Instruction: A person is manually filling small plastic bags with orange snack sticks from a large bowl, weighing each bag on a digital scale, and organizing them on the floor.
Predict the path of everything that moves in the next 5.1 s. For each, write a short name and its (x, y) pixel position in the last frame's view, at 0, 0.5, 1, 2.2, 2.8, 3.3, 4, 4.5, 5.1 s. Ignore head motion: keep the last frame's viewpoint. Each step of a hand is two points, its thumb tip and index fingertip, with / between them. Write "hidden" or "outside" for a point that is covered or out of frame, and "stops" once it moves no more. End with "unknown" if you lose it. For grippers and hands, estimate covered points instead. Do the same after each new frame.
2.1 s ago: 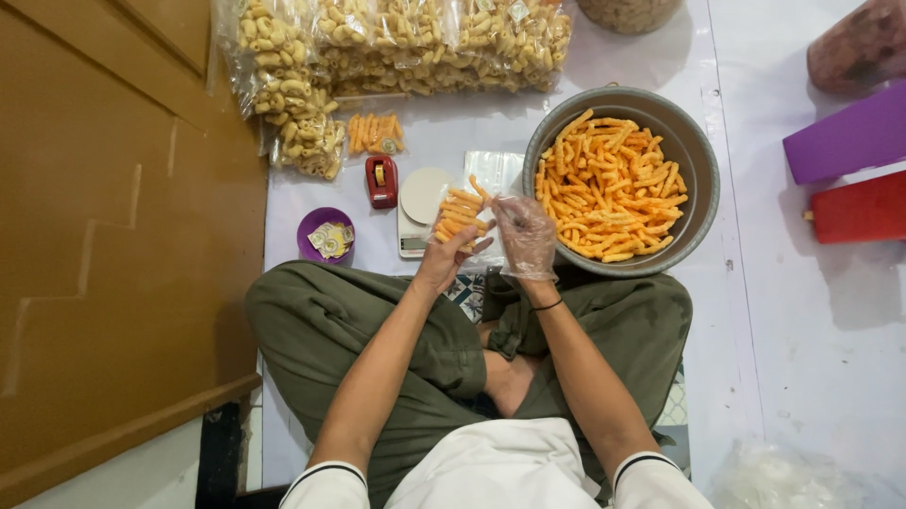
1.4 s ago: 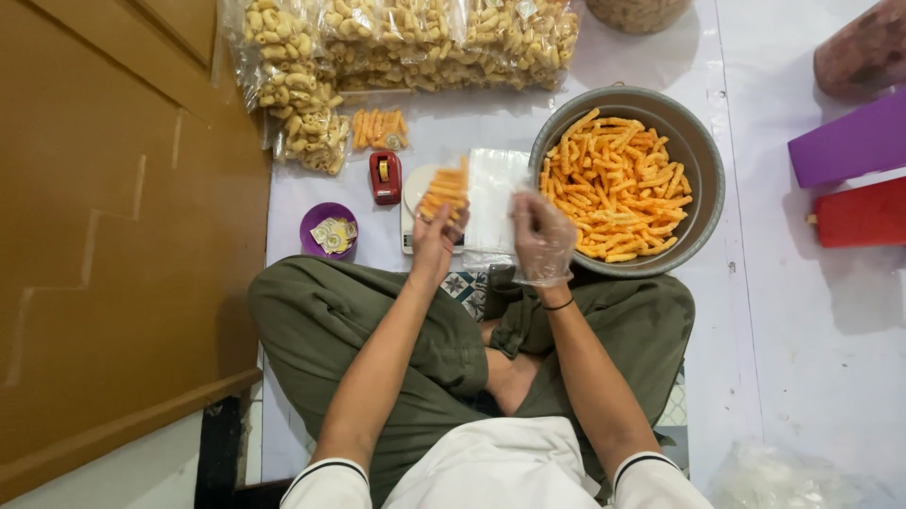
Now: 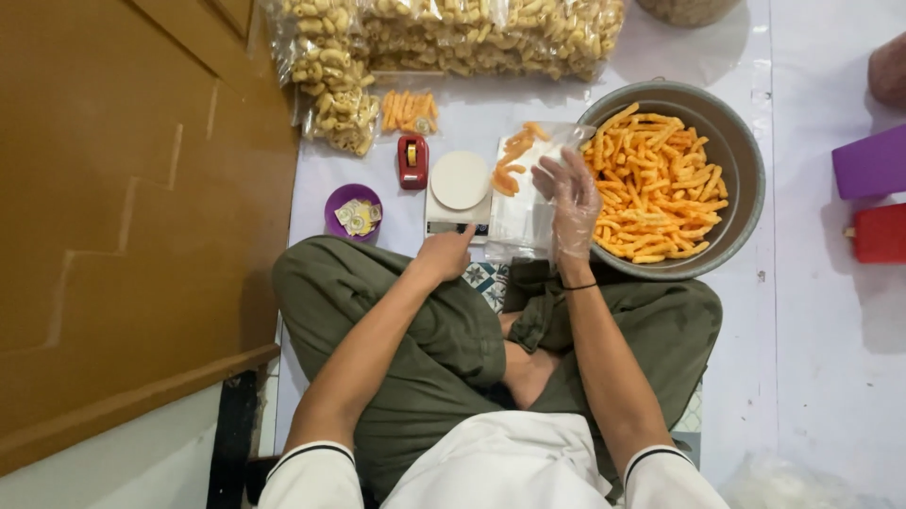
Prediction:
small clear bag of orange snack sticks: (520, 158) (530, 169) (514, 177) (471, 165) (462, 176) (460, 180) stops
left hand: (465, 252)/(470, 224) (467, 246)/(466, 227) (455, 197)/(458, 189) (429, 165)/(437, 158) (458, 201)/(461, 186) (418, 172)/(420, 153) (463, 203)/(461, 189) (498, 211)/(491, 197) (474, 199)/(479, 206)
right hand: (561, 174)/(572, 149) (570, 175)/(583, 153) (553, 180)/(562, 158) (520, 155)/(525, 140) (510, 190)/(546, 168) (533, 196)/(548, 170) (500, 207)/(529, 172) (506, 194)/(513, 191) (549, 181)/(551, 178)

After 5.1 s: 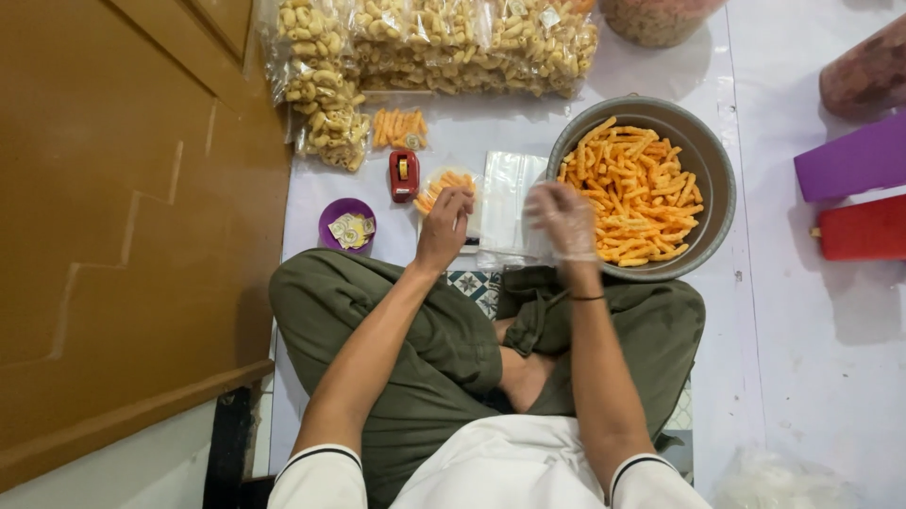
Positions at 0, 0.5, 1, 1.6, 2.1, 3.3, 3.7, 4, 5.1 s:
left hand: (464, 209)/(469, 216) (463, 206)/(480, 199) (462, 206)/(479, 189) (464, 205)/(459, 175) (478, 215)/(478, 186) (487, 226)/(491, 208) (474, 210)/(480, 202) (473, 215)/(486, 216) (475, 222)/(492, 210)
right hand: (536, 190)/(537, 187) (591, 218)/(595, 197) (590, 231)/(605, 214) (548, 199)/(552, 189) (475, 216)/(467, 207) (472, 210)/(471, 193) (485, 213)/(479, 208) (578, 218)/(586, 213) (485, 205)/(494, 201)

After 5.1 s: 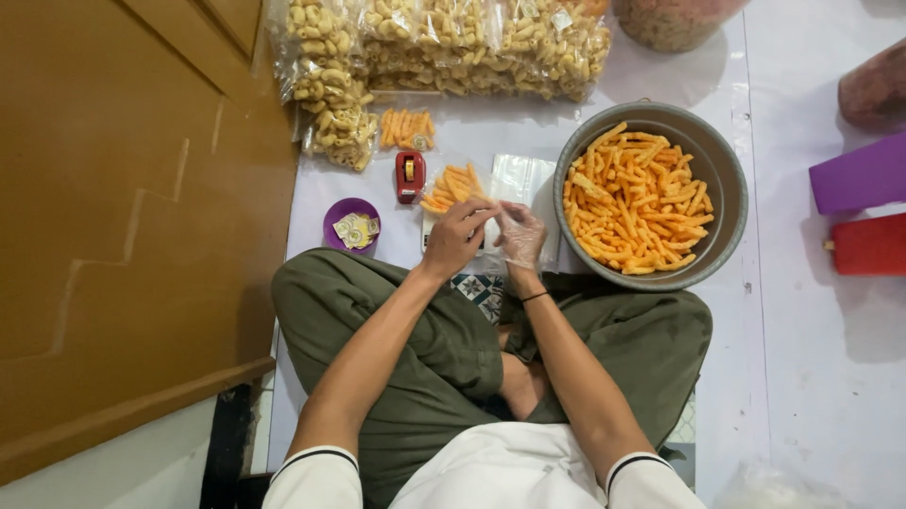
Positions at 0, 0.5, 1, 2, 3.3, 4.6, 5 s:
orange snack stick: hidden hidden hidden hidden (499, 218) (582, 180) hidden
left hand: (483, 223)/(501, 211) (489, 223)/(504, 214) (405, 174)/(407, 161) (411, 178)/(418, 168) (489, 224)/(501, 213) (395, 176)/(413, 177) (413, 179)/(424, 175)
right hand: (494, 206)/(502, 202) (493, 219)/(483, 213) (618, 188)/(619, 189) (591, 248)/(598, 234) (497, 222)/(507, 217) (594, 201)/(575, 188) (576, 202)/(563, 185)

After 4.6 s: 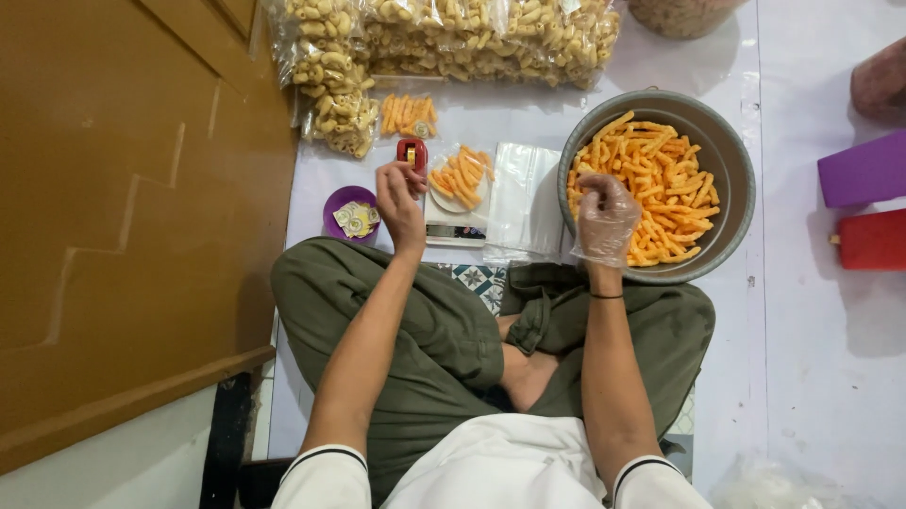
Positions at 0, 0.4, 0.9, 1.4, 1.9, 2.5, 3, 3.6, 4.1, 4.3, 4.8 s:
small clear bag of orange snack sticks: (462, 178) (462, 178) (457, 175) (462, 200) (481, 226) (492, 221) stops
small purple bowl of labels: (351, 213) (351, 213) (351, 213) (351, 213) (351, 213) (351, 213) (371, 201) (379, 201) stops
left hand: (393, 169)/(412, 169) (412, 171)/(423, 167) (473, 223)/(478, 220) (429, 176)/(431, 173) (475, 193)/(459, 173) (420, 206)/(415, 197) (399, 210)/(401, 181) (388, 209)/(388, 199) (388, 213)/(388, 209) (389, 210)/(386, 198) (385, 200)/(378, 194)
right hand: (596, 195)/(578, 181) (578, 195)/(565, 178) (556, 202)/(542, 183) (519, 206)/(555, 157) (505, 205)/(506, 199) (522, 198)/(517, 194) stops

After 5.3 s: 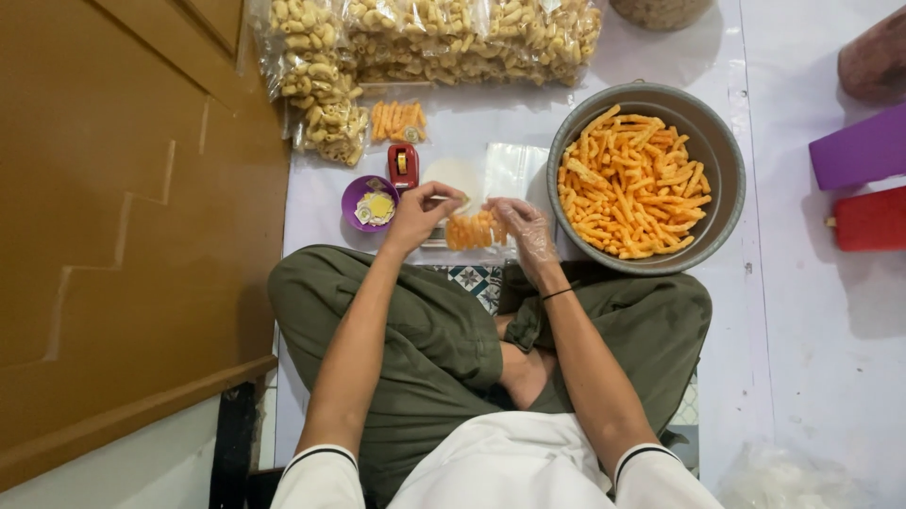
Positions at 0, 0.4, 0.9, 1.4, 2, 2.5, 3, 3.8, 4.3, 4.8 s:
small clear bag of orange snack sticks: (476, 226) (472, 202) (482, 206) (482, 209) (479, 212) (474, 219) (473, 224) stops
small paper label: (462, 199) (441, 179) (402, 156) (418, 168) (439, 186) (449, 208) (454, 220) (456, 220) (457, 228) (461, 229)
left hand: (460, 204)/(459, 195) (442, 180)/(434, 179) (413, 161)/(407, 164) (417, 169)/(416, 167) (439, 194)/(439, 186) (444, 206)/(448, 198) (452, 223)/(450, 213) (450, 220)/(459, 207) (459, 231)/(459, 211) (460, 227)/(457, 217)

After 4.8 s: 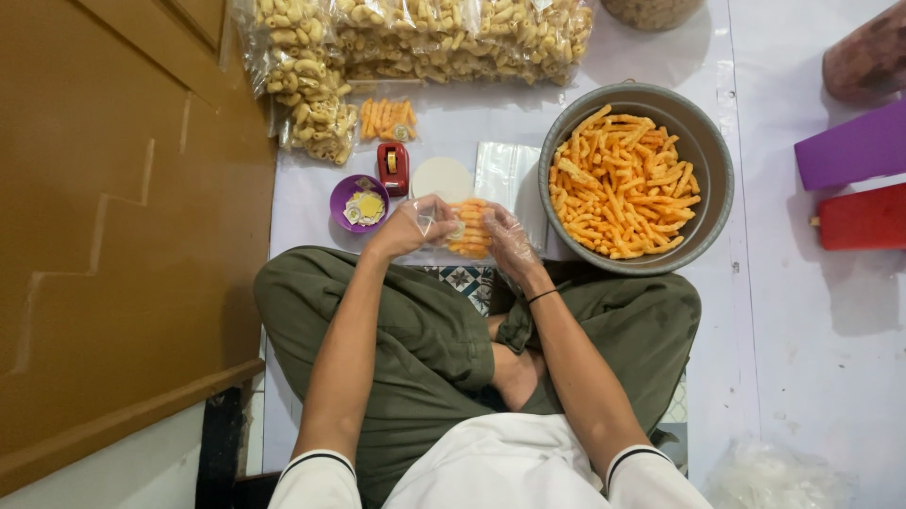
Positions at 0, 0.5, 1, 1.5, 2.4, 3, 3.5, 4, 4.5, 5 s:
small clear bag of orange snack sticks: (466, 228) (462, 233) (464, 222) (481, 206) (465, 233) (472, 232) (483, 243) stops
left hand: (455, 229)/(451, 218) (455, 233)/(452, 223) (426, 188)/(428, 193) (464, 200)/(464, 187) (468, 208)/(461, 184) (446, 189)/(455, 184) (468, 206)/(471, 193) (453, 201)/(461, 197) (451, 204)/(458, 202) (458, 201)/(457, 193)
right hand: (482, 215)/(477, 203) (471, 227)/(470, 206) (470, 219)/(470, 197) (493, 208)/(490, 193) (485, 203)/(482, 198) (502, 196)/(493, 191) (509, 194)/(503, 190) (520, 197)/(508, 195) (523, 203)/(514, 198) (516, 199)/(517, 193)

